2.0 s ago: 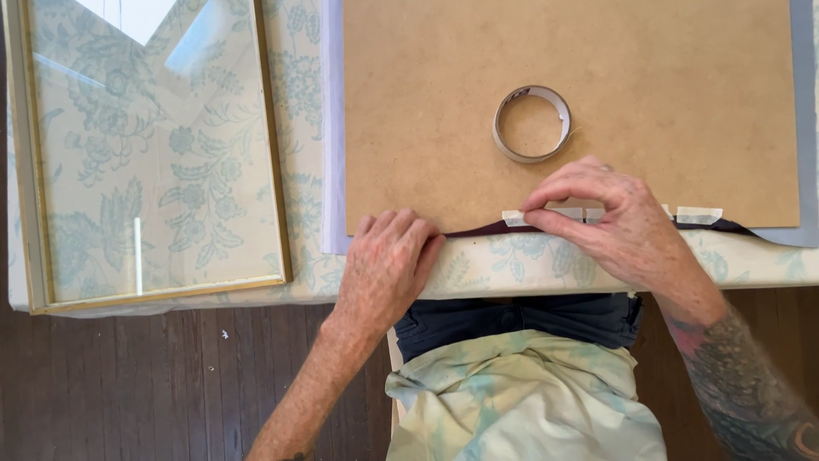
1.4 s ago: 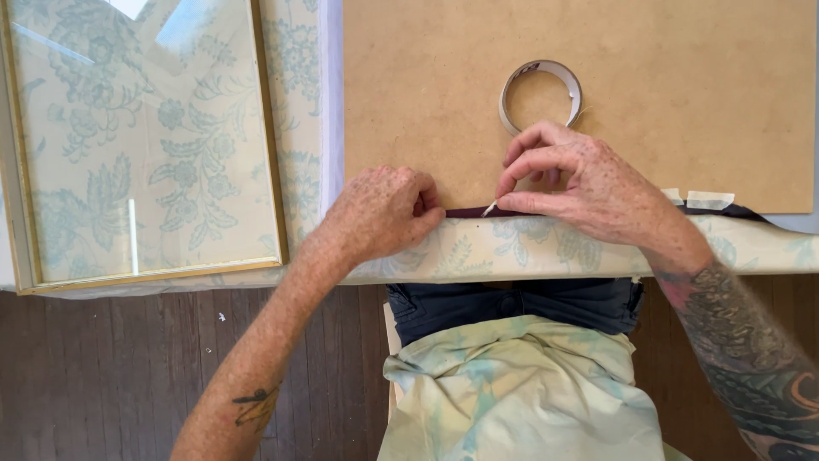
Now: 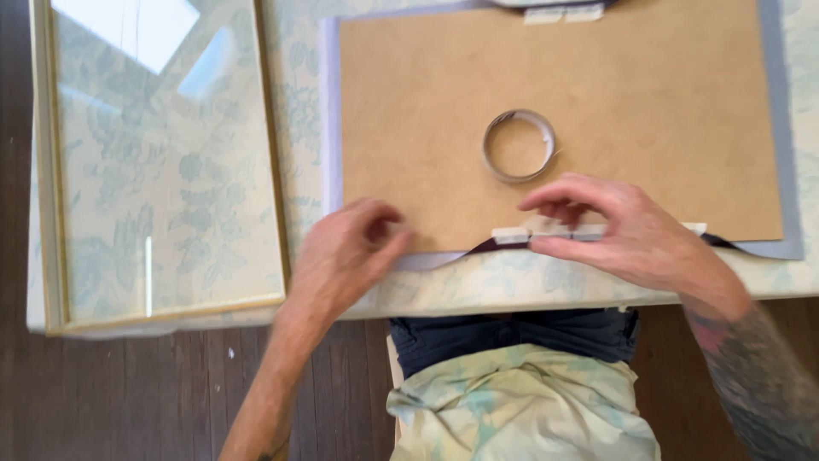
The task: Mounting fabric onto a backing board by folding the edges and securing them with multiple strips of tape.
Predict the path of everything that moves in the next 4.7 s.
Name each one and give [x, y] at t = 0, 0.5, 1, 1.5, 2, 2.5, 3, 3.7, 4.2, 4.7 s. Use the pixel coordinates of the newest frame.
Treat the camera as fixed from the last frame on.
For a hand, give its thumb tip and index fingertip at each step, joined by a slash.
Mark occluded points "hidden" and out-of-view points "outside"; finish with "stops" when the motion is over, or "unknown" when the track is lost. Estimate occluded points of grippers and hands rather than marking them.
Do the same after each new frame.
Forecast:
brown backing board with taped fabric: [557, 125] [557, 125] [557, 125] [557, 125] [533, 143] [539, 136] [543, 128] [539, 129] [535, 98] [462, 133]
nearly empty cardboard tape roll: [518, 145] [518, 145] [518, 145] [518, 145] [518, 145] [518, 145] [518, 145] [518, 145] [513, 94] [436, 71]
short strip of masking tape: [575, 159] [756, 23] hidden hidden hidden hidden hidden hidden outside [580, 230]
left hand: [411, 232]/[396, 226] [409, 244]/[396, 209] [528, 289]/[508, 258] [492, 297]/[485, 270] [327, 169]/[317, 170] [345, 152]/[332, 145] [333, 132]/[336, 136] [330, 117]/[329, 124] [331, 31]/[346, 18] outside
right hand: [538, 249]/[525, 211] [719, 119]/[780, 7] outside outside [802, 80]/outside [775, 87]/outside [784, 87]/outside [791, 104]/outside [801, 127]/outside [571, 266]/[577, 250]

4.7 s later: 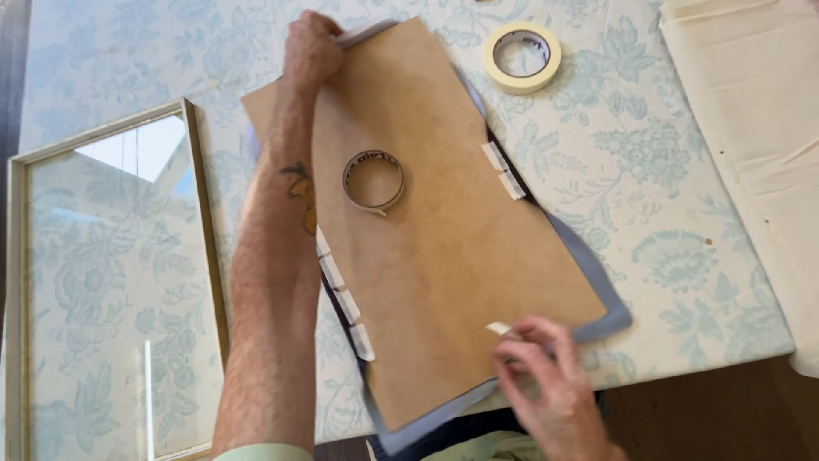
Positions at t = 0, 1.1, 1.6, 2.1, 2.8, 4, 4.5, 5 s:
brown backing board with taped fabric: [416, 218] [414, 206] [413, 203] [427, 220] [436, 213] [424, 204] stops
nearly empty cardboard tape roll: [372, 181] [368, 176] [370, 178] [385, 192] [395, 185] [384, 182] stops
short strip of masking tape: [499, 329] hidden hidden hidden hidden hidden [503, 339] [542, 344]
left hand: [319, 46]/[338, 32] outside/[363, 5] outside [376, 36]/[384, 36] [310, 43]/[310, 43] [301, 235]/[291, 210] [345, 433]/[350, 420] [322, 443]/[331, 436]
right hand: [498, 365]/[497, 351] [531, 26]/outside outside [443, 15]/outside outside [526, 100]/[547, 41] [527, 401]/[522, 344] [564, 395]/[554, 367]

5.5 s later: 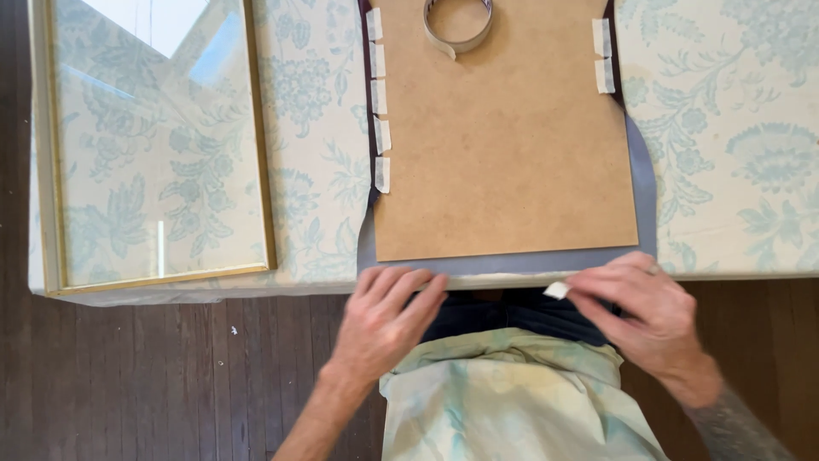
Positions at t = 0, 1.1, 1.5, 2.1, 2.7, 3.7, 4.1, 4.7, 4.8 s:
short strip of masking tape: [557, 291] [513, 281] stops
left hand: [442, 293]/[442, 277] [471, 262]/[464, 264] [469, 266]/[466, 265] [462, 266]/[473, 265] [480, 275]/[490, 264] [487, 278]/[498, 265] [502, 282]/[500, 267] [499, 272]/[500, 272] [500, 272]/[502, 272]
right hand: [566, 297]/[575, 277] [542, 302]/[513, 283] [529, 299]/[509, 278] [526, 300]/[508, 279] [526, 298]/[508, 277] [524, 298]/[507, 275] [525, 297]/[517, 267] [532, 275]/[525, 268] [532, 271]/[528, 270]

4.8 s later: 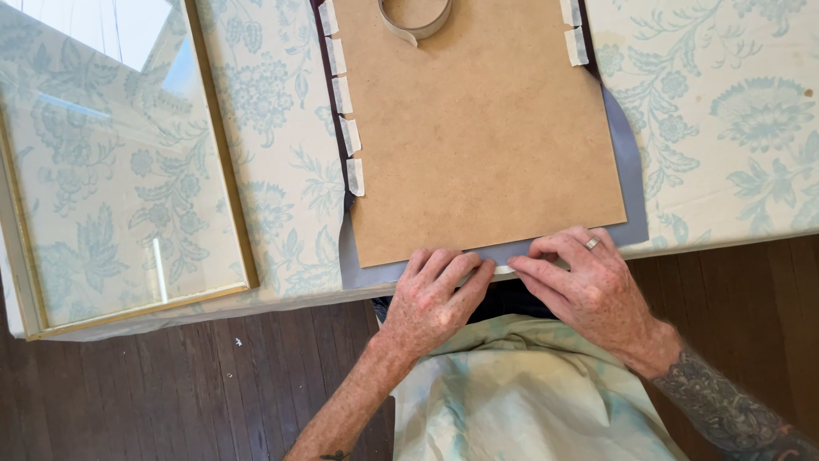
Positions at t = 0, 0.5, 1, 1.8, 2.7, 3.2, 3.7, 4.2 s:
short strip of masking tape: [503, 270] [496, 235] [492, 231] [487, 224] [485, 219] hidden hidden hidden
left hand: [487, 268]/[489, 267] [480, 245]/[484, 234] [474, 244]/[480, 230] [475, 232]/[472, 229] [477, 218]/[462, 213] [483, 217]/[469, 205] [486, 213]/[476, 201] [477, 215]/[476, 205]
right hand: [521, 263]/[516, 261] [512, 234]/[511, 229] [507, 231]/[513, 230] [490, 231]/[518, 224] [488, 227]/[513, 222] [486, 229]/[519, 222] [488, 225]/[530, 222] [487, 230]/[531, 230]

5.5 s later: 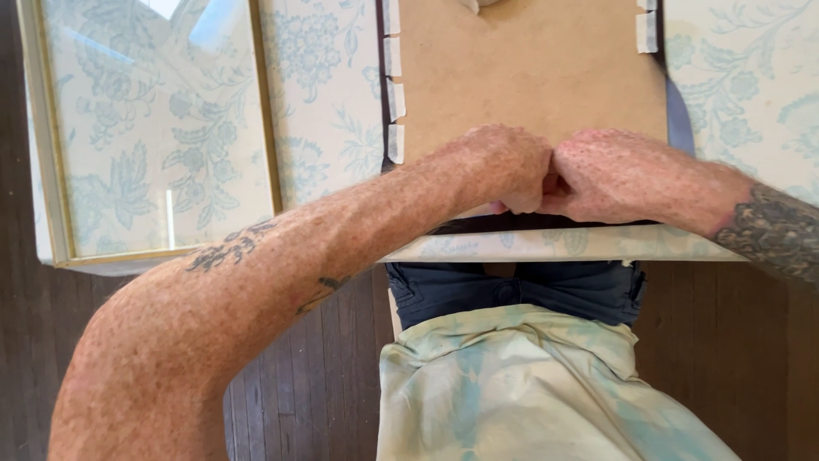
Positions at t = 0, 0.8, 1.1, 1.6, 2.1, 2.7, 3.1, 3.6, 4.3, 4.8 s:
short strip of masking tape: hidden hidden hidden hidden hidden hidden hidden hidden [545, 234] [540, 258]
left hand: [516, 203]/[516, 198] [510, 196]/[519, 206] [511, 193]/[520, 207] [516, 193]/[524, 203] [520, 196]/[519, 211] [523, 197]/[517, 211] [517, 195]/[514, 213] [515, 195]/[515, 215] [513, 237]/[509, 245] [519, 262]/[518, 262]
right hand: [533, 208]/[573, 206] [530, 206]/[567, 202] [530, 204]/[565, 204] [529, 207]/[570, 203] [530, 209]/[572, 203] [535, 207]/[567, 203] [533, 208]/[569, 205] [534, 208]/[568, 204] [562, 248]/[574, 232] [564, 276]/[568, 263]

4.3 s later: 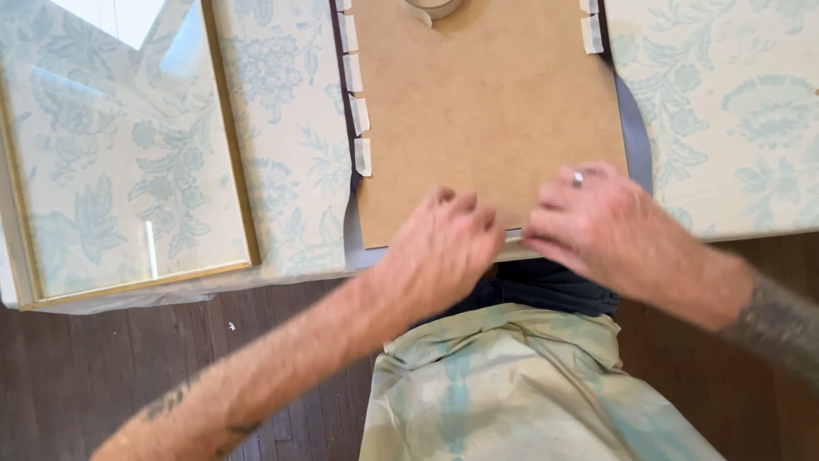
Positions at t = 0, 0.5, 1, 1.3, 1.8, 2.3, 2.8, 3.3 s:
brown backing board with taped fabric: [472, 38] [472, 38] [472, 38] [472, 38] [477, 30] [478, 31] [481, 28] [486, 26]
nearly empty cardboard tape roll: [430, 5] [430, 5] [430, 5] [430, 5] outside stops
short strip of masking tape: [513, 234] [517, 257] stops
left hand: [481, 240]/[478, 248] [485, 264]/[486, 264] [483, 258]/[498, 243] [495, 265]/[478, 222] [379, 143]/[338, 112] [370, 112]/[337, 105] [383, 122]/[338, 116] [372, 112]/[342, 103]
right hand: [529, 246]/[538, 230] [532, 274]/[534, 261] [527, 272]/[524, 244] [539, 267]/[549, 217] [602, 88]/[620, 29] [630, 72]/[626, 39] [624, 90]/[628, 44] [649, 67]/[632, 46]

